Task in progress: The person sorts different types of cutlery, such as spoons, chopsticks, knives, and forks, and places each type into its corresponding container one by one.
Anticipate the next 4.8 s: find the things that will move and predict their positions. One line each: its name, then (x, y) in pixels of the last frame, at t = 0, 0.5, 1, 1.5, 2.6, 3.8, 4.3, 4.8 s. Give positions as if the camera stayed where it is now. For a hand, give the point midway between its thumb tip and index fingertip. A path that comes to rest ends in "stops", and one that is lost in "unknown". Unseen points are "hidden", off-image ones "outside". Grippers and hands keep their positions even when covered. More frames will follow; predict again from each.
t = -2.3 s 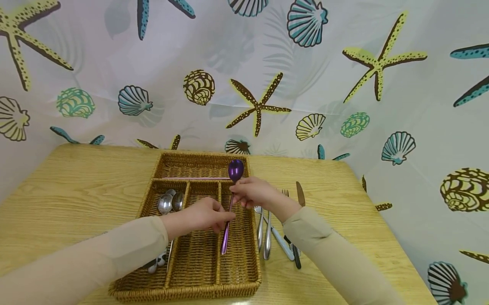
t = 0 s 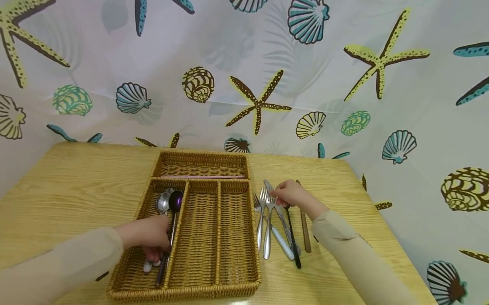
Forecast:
black fork: (291, 229) (291, 229) (288, 225) (293, 223) (262, 215) (223, 210) (200, 217) (198, 224)
left hand: (173, 243) (173, 239) (185, 211) (194, 204) (212, 213) (228, 214) (207, 221) (204, 227)
right hand: (272, 195) (291, 212) (288, 214) (289, 211) (263, 196) (230, 194) (231, 187) (237, 184)

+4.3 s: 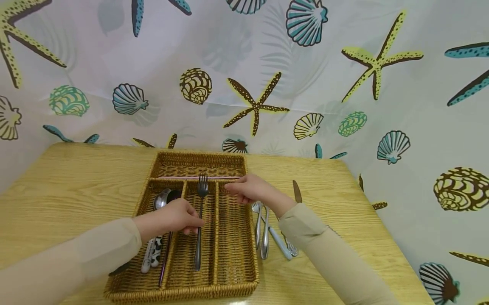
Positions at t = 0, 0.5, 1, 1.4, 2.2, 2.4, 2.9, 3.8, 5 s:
black fork: (200, 222) (198, 229) (201, 243) stops
silver fork: (266, 225) (266, 225) (266, 225) (266, 225) (266, 224) (266, 223) (268, 219) (261, 212) (230, 212)
left hand: (206, 224) (204, 230) (206, 239) (208, 227) (210, 218) (211, 222) (211, 219) (211, 213) (225, 213)
right hand: (229, 190) (236, 186) (236, 187) (247, 195) (270, 213) (269, 213) (270, 208) (264, 200) (234, 199)

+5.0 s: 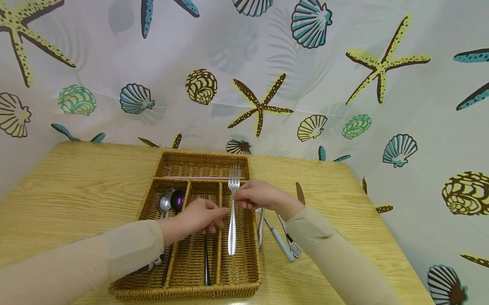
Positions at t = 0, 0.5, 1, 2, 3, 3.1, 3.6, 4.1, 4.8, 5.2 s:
silver fork: (233, 211) (223, 212) (205, 222) (211, 239) stops
silver fork: (261, 222) (261, 222) (261, 222) (261, 222) (263, 219) (263, 218) (265, 217) (262, 213) (256, 213) (244, 213)
left hand: (229, 213) (226, 217) (210, 226) (215, 232) (218, 223) (219, 219) (219, 214) (221, 217) stops
right hand: (238, 198) (231, 197) (236, 193) (261, 197) (266, 208) (267, 207) (267, 204) (265, 200) (259, 198) (246, 200)

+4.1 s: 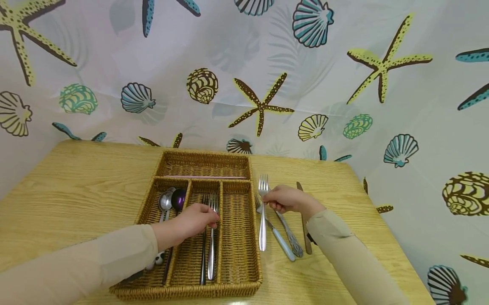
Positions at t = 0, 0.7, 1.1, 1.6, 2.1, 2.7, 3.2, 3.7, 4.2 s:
silver fork: (263, 213) (257, 212) (244, 213) (229, 214) (219, 218) (206, 233) (212, 237) stops
left hand: (221, 216) (222, 217) (222, 217) (228, 220) (222, 224) (211, 237) (215, 238) (216, 241) (218, 233)
right hand: (266, 200) (260, 197) (247, 199) (232, 201) (226, 196) (233, 193) (237, 191) (261, 198) (271, 216)

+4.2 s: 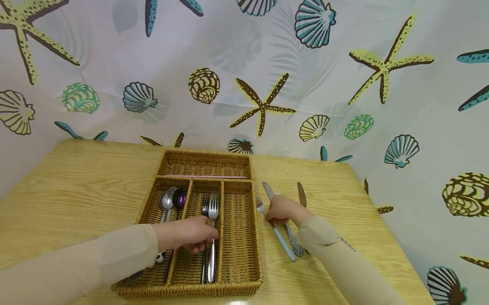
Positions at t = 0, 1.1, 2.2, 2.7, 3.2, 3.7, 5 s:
fork with light blue handle: (276, 230) (272, 218) (251, 211) (239, 212) (226, 217) (209, 225) (204, 242)
left hand: (220, 232) (219, 222) (221, 222) (226, 221) (230, 223) (214, 231) (211, 225)
right hand: (272, 215) (271, 204) (251, 197) (241, 198) (229, 202) (235, 191) (252, 183)

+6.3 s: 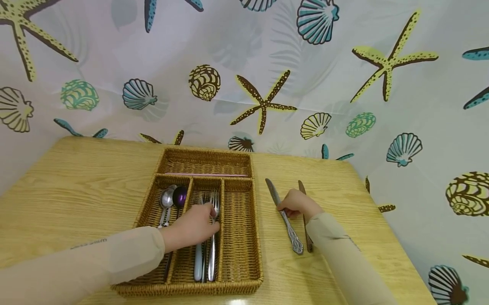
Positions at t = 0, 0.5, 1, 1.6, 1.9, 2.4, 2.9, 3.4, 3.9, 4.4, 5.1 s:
silver knife with ornate handle: (284, 217) (286, 215) (287, 213) (281, 211) (275, 210) (261, 212) (248, 212) (241, 215) (238, 229) (243, 234) (250, 268)
left hand: (221, 217) (223, 209) (226, 212) (234, 213) (235, 214) (237, 216) (246, 220) (243, 225) (241, 237) (246, 239) (251, 244)
right hand: (279, 207) (284, 203) (284, 202) (279, 197) (273, 196) (262, 196) (250, 197) (245, 195) (252, 185) stops

